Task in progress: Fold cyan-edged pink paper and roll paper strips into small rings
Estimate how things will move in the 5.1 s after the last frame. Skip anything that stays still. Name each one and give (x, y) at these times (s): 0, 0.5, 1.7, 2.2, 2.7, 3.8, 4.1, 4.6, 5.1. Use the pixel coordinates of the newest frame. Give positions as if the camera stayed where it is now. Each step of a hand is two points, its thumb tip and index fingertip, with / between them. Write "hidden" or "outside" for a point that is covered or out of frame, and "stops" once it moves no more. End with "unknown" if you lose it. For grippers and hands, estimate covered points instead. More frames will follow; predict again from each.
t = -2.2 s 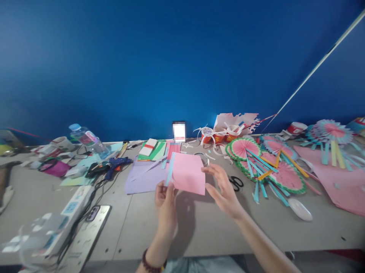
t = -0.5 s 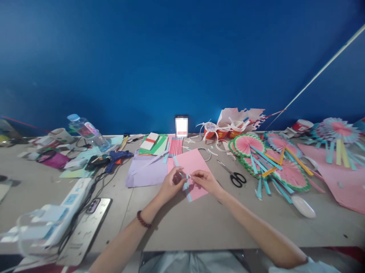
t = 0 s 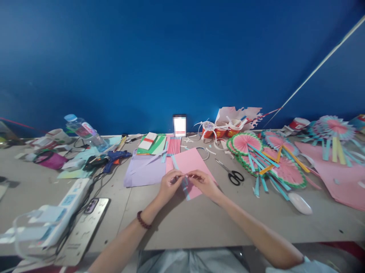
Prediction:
narrow cyan paper strip: (185, 177) (186, 178) (181, 174) (181, 172) stops
left hand: (183, 176)/(185, 179) (185, 177)/(185, 178) (178, 170)/(182, 170) (181, 172)/(181, 166) (182, 173)/(180, 165) (181, 174)/(178, 164) stops
right hand: (189, 178)/(186, 176) (189, 178)/(188, 168) (188, 178)/(188, 178) (185, 177)/(184, 172) (185, 179)/(186, 174) stops

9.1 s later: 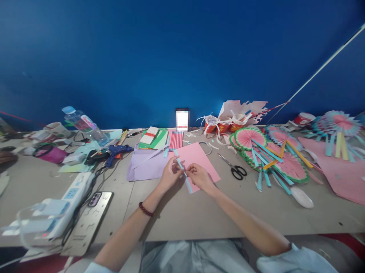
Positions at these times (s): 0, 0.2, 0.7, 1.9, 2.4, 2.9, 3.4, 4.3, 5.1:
pink paper sheet with cyan edge: (195, 165) (195, 165) (195, 165) (195, 165) (195, 165) (195, 165) (195, 165) (204, 164) (196, 163)
narrow cyan paper strip: (181, 165) (181, 165) (181, 165) (181, 165) (181, 165) (184, 166) (183, 167) (192, 179) (193, 178)
left hand: (185, 170)/(180, 158) (184, 171)/(180, 158) (184, 170)/(180, 158) (184, 169)/(179, 158) (184, 169)/(179, 158) (186, 170)/(182, 159) (184, 169)/(177, 154) (192, 180)/(193, 180) (193, 181)/(191, 182)
right hand: (187, 172)/(189, 172) (186, 173)/(189, 172) (187, 174)/(186, 173) (187, 172)/(188, 179) (187, 175)/(187, 179) (188, 175)/(187, 179) (187, 174)/(187, 178) (198, 179)/(193, 178) (204, 180)/(196, 170)

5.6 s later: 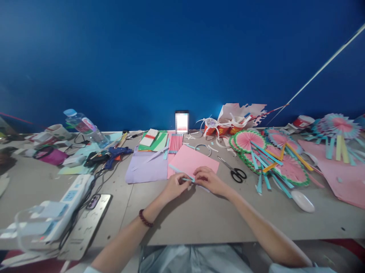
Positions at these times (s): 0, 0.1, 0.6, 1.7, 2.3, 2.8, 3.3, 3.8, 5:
narrow cyan paper strip: (190, 180) (190, 180) (194, 181) (193, 182) (194, 181) (195, 182) (194, 182) (196, 184) (202, 186)
left hand: (192, 182)/(191, 183) (193, 182)/(193, 183) (193, 181)/(192, 184) (194, 182)/(193, 186) (194, 182)/(193, 185) (194, 182)/(194, 184) (185, 181)/(193, 177) (188, 188)/(198, 183) (196, 198)/(204, 187)
right hand: (194, 181)/(195, 183) (194, 181)/(195, 184) (197, 180)/(197, 180) (197, 184)/(194, 188) (199, 182)/(198, 185) (210, 176)/(209, 178) stops

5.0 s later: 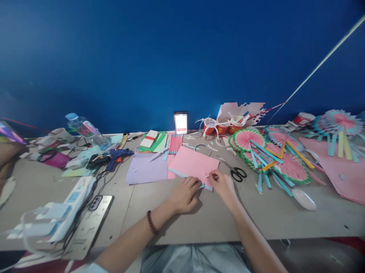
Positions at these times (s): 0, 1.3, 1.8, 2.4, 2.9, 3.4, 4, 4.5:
narrow cyan paper strip: (201, 186) (205, 186) (205, 186) (208, 186) (211, 188) (212, 188) (209, 182) (209, 183)
small white tape backing scrap: (208, 176) (208, 174) (209, 174) (209, 173) (210, 174) (220, 157) (219, 162) (218, 167)
left hand: (195, 197)/(203, 186) (201, 204)/(207, 187) (200, 200)/(205, 185) (205, 204)/(209, 186) stops

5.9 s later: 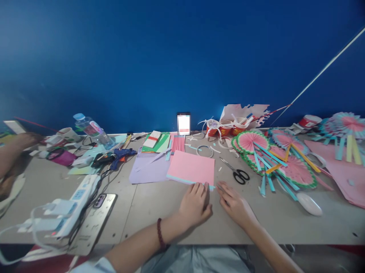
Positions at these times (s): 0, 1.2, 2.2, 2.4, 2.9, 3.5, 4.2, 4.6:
pink paper sheet with cyan edge: (192, 169) (194, 169) (193, 169) (193, 169) (193, 169) (195, 169) (200, 168) (199, 169)
narrow cyan paper strip: (212, 187) (212, 188) (211, 185) (211, 185) (211, 187) (214, 189) (214, 191) (217, 192)
left hand: (210, 206)/(208, 186) (207, 204)/(212, 193) (210, 209)/(216, 191) (209, 209)/(216, 192) (208, 209)/(215, 194) (207, 207)/(213, 195) unknown
right hand: (223, 196)/(212, 189) (223, 195)/(215, 187) (216, 184)/(211, 183) (216, 184)/(212, 184) (218, 185)/(214, 184) (225, 190)/(216, 191) (226, 195)/(216, 194) (221, 194)/(217, 189)

